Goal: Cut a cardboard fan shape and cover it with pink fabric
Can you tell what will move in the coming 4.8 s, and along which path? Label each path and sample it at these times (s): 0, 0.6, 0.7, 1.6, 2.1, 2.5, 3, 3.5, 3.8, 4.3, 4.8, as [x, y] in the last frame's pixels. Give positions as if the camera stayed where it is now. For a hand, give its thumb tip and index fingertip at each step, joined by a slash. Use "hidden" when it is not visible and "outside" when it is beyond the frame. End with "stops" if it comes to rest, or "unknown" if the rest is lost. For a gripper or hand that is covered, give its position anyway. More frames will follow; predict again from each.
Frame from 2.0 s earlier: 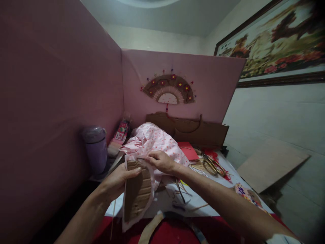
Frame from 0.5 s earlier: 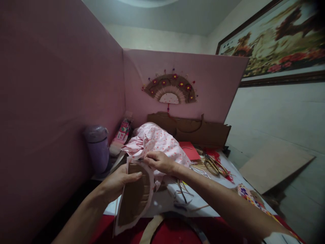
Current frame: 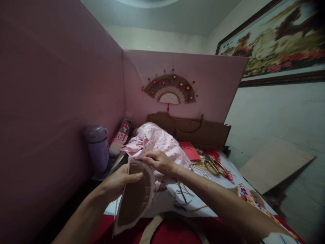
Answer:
cardboard semicircle covered in pink fabric: [135, 195] [135, 199] [135, 199] [134, 199] [135, 200] [135, 200] stops
left hand: [143, 176]/[149, 172] [145, 180]/[150, 177] [145, 180]/[150, 177] [144, 181]/[150, 176] [146, 181]/[150, 179] [146, 181]/[151, 178] [147, 184]/[153, 181] [147, 185]/[153, 182] [148, 187]/[153, 181] stops

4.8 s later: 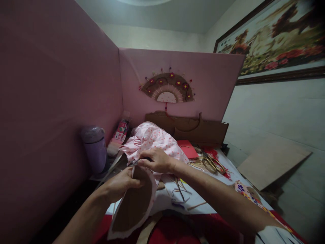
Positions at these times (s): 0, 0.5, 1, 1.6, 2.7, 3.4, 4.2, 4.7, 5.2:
cardboard semicircle covered in pink fabric: [134, 201] [134, 200] [149, 187] [146, 165] [142, 168] [144, 175] [150, 185] [148, 182] [151, 186]
small black thread snips: [141, 160] [151, 147] [172, 146] [182, 208] outside [171, 153] [152, 107] [153, 123] [153, 139]
pink patterned fabric: [153, 142] [153, 142] [153, 142] [153, 142] [153, 142] [147, 144] [146, 128] [138, 139] [138, 137]
curved cardboard strip: [169, 213] [169, 213] [169, 213] [165, 217] outside hidden hidden hidden hidden
left hand: [146, 186]/[151, 178] [144, 181]/[150, 178] [150, 164]/[152, 161] [142, 153]/[144, 149] [139, 157]/[141, 151] [141, 161]/[140, 158] [147, 168]/[146, 165] stops
right hand: [138, 163]/[141, 164] [145, 146]/[145, 155] [166, 149]/[168, 154] [187, 215]/[180, 207] outside [169, 157]/[171, 148] [152, 114]/[154, 112] [142, 136]/[141, 134] [154, 145]/[155, 142]

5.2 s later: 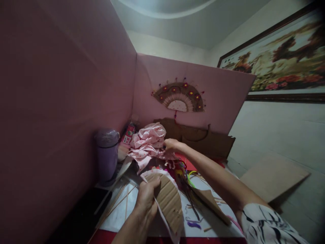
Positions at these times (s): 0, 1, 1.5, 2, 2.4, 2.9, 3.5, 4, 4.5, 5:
cardboard semicircle covered in pink fabric: [167, 200] [166, 194] [167, 195] [166, 194] [166, 198] [166, 197] [165, 197] [167, 184] [165, 183] [169, 180]
small black thread snips: [164, 146] [145, 137] [151, 130] [148, 132] [147, 143] [142, 139] [154, 132] [192, 180] [193, 186] [196, 184]
pink patterned fabric: [148, 142] [144, 143] [145, 142] [143, 143] [143, 142] [144, 136] [144, 138] [159, 151] stops
left hand: [161, 179]/[160, 174] [162, 179]/[160, 176] [164, 181]/[162, 177] [162, 179]/[160, 177] [162, 179]/[161, 177] [163, 181]/[161, 178] [161, 176]/[159, 173] [160, 168]/[159, 161] [156, 168]/[159, 166] [170, 177]/[172, 169]
right hand: [164, 153]/[165, 149] [142, 142]/[143, 141] [148, 131]/[149, 131] [145, 133]/[146, 132] [146, 150]/[145, 151] [140, 143]/[137, 141] [151, 137]/[148, 137] [194, 172]/[187, 189] [181, 193]/[186, 196] [184, 188]/[183, 185]

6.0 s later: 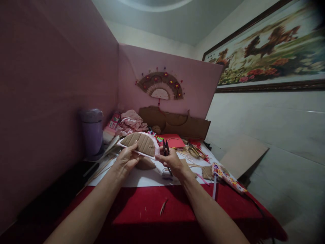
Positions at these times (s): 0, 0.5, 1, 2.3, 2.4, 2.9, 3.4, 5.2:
cardboard semicircle covered in pink fabric: [140, 145] [140, 144] [140, 143] [130, 133] [134, 134] [143, 138] [159, 155] [131, 136]
small black thread snips: [166, 148] [167, 147] [168, 147] [158, 157] [168, 150] [183, 146] hidden [166, 153]
left hand: [138, 143]/[138, 138] [138, 142]/[140, 138] [138, 142]/[139, 137] [126, 133]/[128, 124] [130, 134]/[133, 125] [143, 139]/[146, 130] [156, 155]/[168, 153] [143, 138]/[140, 128]
right hand: [155, 156]/[157, 153] [156, 155]/[159, 153] [160, 145]/[162, 153] [160, 144]/[154, 155] [166, 142]/[160, 151] [180, 136]/[170, 144] unknown

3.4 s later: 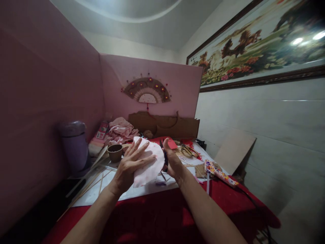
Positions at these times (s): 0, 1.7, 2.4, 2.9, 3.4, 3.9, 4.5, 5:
cardboard semicircle covered in pink fabric: [147, 161] [116, 146] [108, 147] [111, 147] stops
small black thread snips: hidden [155, 158] [144, 170] [145, 168] stops
left hand: [144, 162]/[156, 158] [128, 146]/[126, 136] [115, 144]/[113, 136] [119, 146]/[116, 137] stops

